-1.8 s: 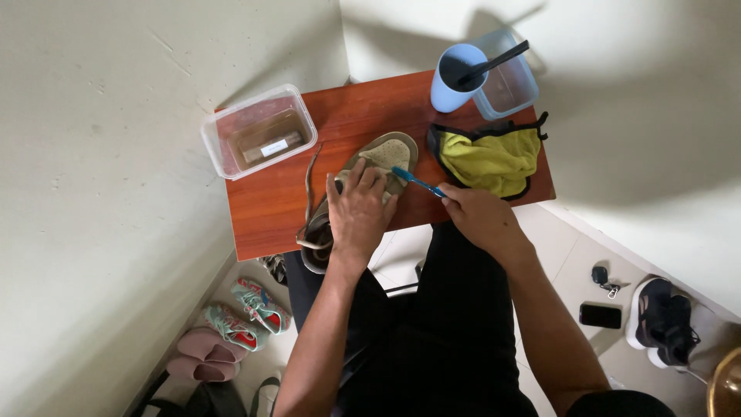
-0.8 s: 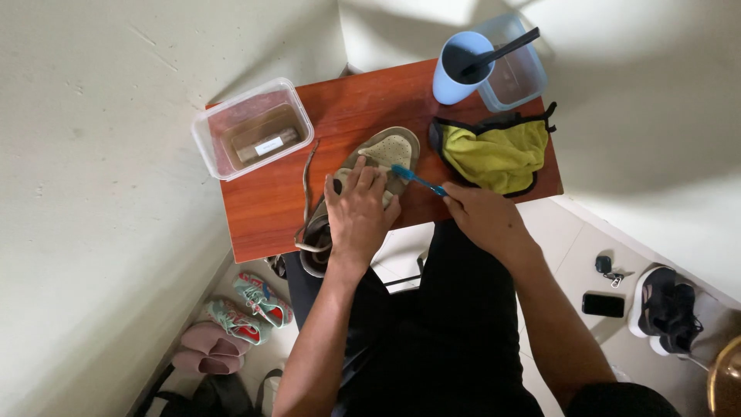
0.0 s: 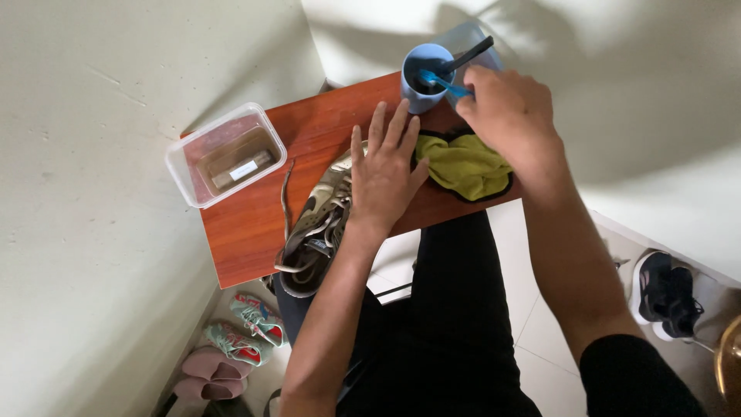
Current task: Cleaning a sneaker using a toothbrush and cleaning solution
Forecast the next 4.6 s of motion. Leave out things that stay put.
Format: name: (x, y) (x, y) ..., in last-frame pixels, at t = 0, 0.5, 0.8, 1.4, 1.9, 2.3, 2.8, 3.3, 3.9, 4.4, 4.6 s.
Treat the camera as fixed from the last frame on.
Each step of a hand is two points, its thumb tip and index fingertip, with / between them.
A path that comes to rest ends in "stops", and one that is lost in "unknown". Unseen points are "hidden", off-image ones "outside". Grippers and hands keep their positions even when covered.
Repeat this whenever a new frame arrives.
blue toothbrush: (447, 86) (443, 82) (460, 89) (452, 96) (396, 198) (386, 159) (397, 186) (392, 195) (391, 185) (398, 152) (403, 174)
left hand: (424, 162)/(416, 120) (403, 174)/(393, 142) (369, 197)/(354, 171) (368, 239)/(347, 191) (365, 228)/(350, 185) (370, 227)/(353, 186) (365, 220)/(360, 183) (367, 219)/(358, 189) stops
right hand: (470, 98)/(475, 103) (472, 93)/(480, 101) (483, 119)/(483, 111) (469, 135)/(468, 116) (408, 230)/(404, 207) (401, 190)/(399, 165) (416, 221)/(412, 194) (417, 221)/(405, 197) (406, 218)/(403, 192) (411, 175)/(407, 158) (416, 202)/(416, 182)

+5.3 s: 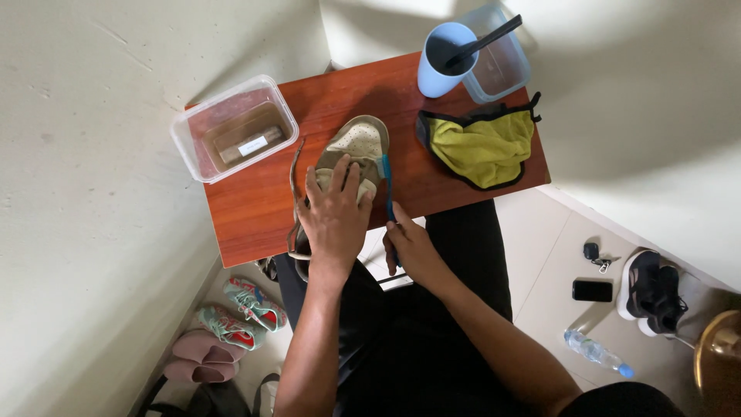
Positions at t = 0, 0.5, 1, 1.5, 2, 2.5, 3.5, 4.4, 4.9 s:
blue toothbrush: (389, 189) (392, 197) (386, 168) (390, 168) (401, 160) (396, 172) (402, 176) (422, 158) (410, 163)
left hand: (368, 197)/(355, 168) (368, 197)/(356, 168) (369, 199)/(358, 170) (377, 210)/(374, 180) stops
right hand: (388, 223)/(386, 201) (385, 229)/(387, 203) (409, 192)/(398, 170) (417, 186)/(410, 170) (427, 186)/(419, 164) (428, 195)/(415, 172) (432, 198)/(423, 180) (442, 189)/(437, 163) (431, 199)/(421, 170)

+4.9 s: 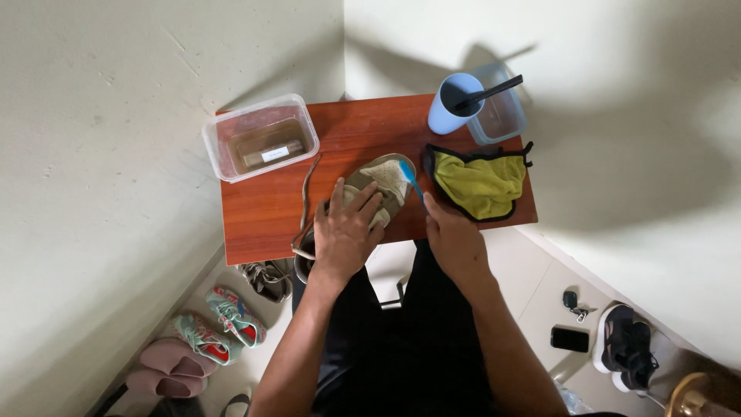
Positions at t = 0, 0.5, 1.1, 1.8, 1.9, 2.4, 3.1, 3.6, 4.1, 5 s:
blue toothbrush: (416, 186) (404, 179) (398, 191) (402, 186) (404, 174) (419, 212) (420, 208) (408, 188) (412, 188) (421, 213)
right hand: (431, 220)/(424, 194) (419, 212)/(415, 185) (418, 212)/(416, 197) (425, 215)/(414, 188) (423, 209)/(416, 182) (437, 243)/(429, 216) (441, 234)/(431, 208) (423, 224)/(416, 195) (435, 226)/(424, 197) (447, 239)/(434, 217)

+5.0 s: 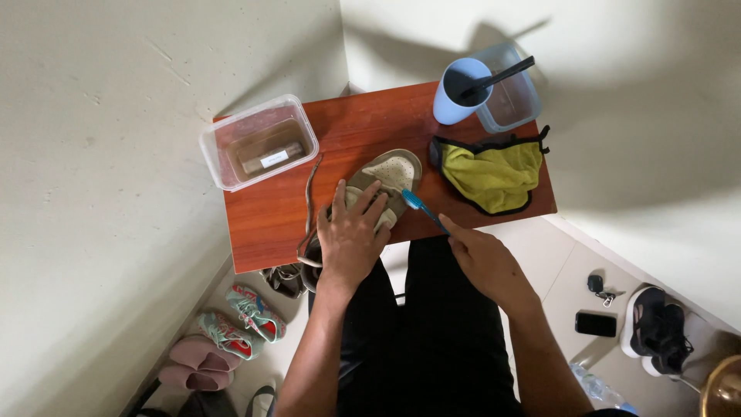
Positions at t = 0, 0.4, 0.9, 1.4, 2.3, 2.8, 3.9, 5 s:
blue toothbrush: (427, 212) (415, 200) (413, 193) (418, 199) (404, 188) (426, 180) stops
right hand: (456, 238)/(441, 215) (431, 237)/(425, 205) (437, 228)/(425, 198) (447, 232)/(432, 205) (430, 202)/(428, 197) (445, 201)/(448, 195) (450, 196)/(451, 190) (447, 197)/(450, 188)

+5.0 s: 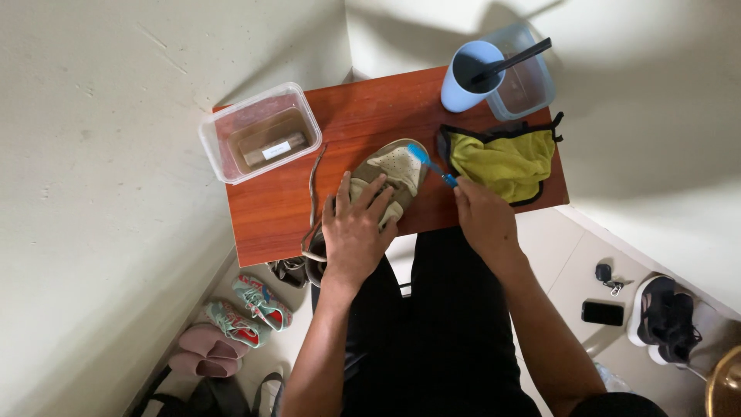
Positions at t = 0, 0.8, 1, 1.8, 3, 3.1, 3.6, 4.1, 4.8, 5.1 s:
blue toothbrush: (435, 168) (425, 165) (412, 188) (424, 166) (436, 188) (435, 176) (444, 200) (441, 211) (442, 214) (437, 209)
right hand: (455, 190)/(459, 179) (443, 190)/(443, 178) (438, 202)/(435, 192) (445, 188)/(444, 178) (462, 203)/(459, 203) (457, 198)/(456, 203) (468, 224)/(468, 221) (465, 239)/(465, 232) (461, 240)/(462, 236) (455, 230)/(450, 229)

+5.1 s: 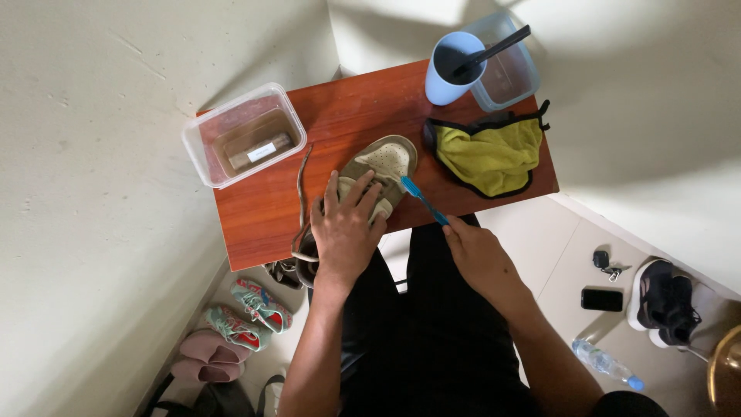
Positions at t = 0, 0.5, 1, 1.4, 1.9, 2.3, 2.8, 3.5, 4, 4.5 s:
blue toothbrush: (426, 203) (412, 197) (398, 178) (411, 183) (420, 184) (408, 177) (410, 154) (412, 148) (423, 158) (417, 187)
right hand: (444, 222)/(440, 222) (431, 216)/(424, 211) (414, 204)/(416, 188) (438, 189)/(429, 183) (448, 201)/(443, 190) (424, 198)/(425, 188) (423, 179)/(425, 170) (428, 172)/(424, 170) (436, 184)/(426, 187) (422, 216)/(414, 236)

